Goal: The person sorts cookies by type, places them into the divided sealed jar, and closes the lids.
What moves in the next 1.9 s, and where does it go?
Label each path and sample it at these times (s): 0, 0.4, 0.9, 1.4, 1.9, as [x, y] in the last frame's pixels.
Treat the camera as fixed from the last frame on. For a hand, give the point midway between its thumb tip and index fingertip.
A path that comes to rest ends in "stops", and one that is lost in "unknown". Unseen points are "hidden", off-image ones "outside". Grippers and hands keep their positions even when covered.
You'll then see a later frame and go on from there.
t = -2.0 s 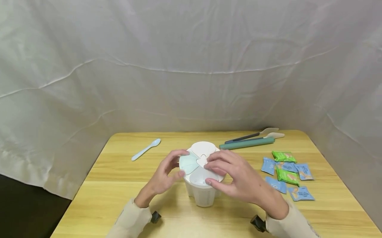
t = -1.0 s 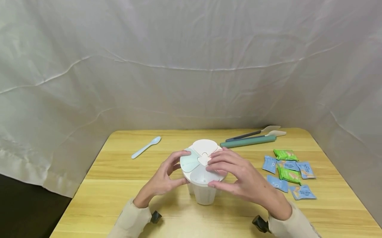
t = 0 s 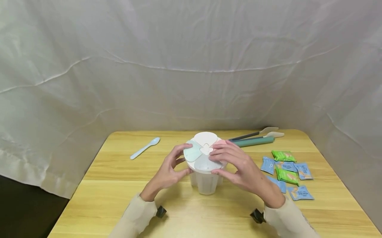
right hand: [212, 167] [214, 162] [216, 145] [214, 142] [235, 141]

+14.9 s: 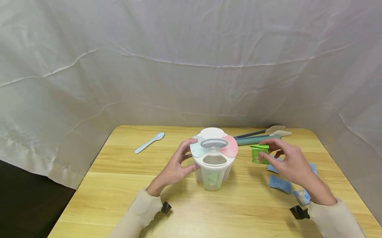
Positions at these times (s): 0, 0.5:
green cookie packet: [260, 153] [252, 144]
right hand: [261, 150] [254, 141]

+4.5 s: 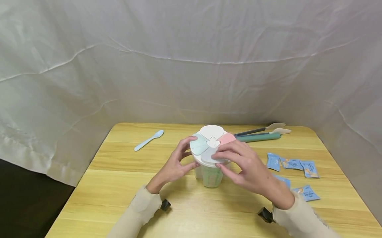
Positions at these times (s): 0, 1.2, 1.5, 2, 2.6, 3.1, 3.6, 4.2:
left hand: [199, 151] [199, 151] [199, 151] [194, 144] [197, 148] [200, 152] stops
right hand: [215, 161] [223, 149] [230, 142] [231, 153] [218, 159] stops

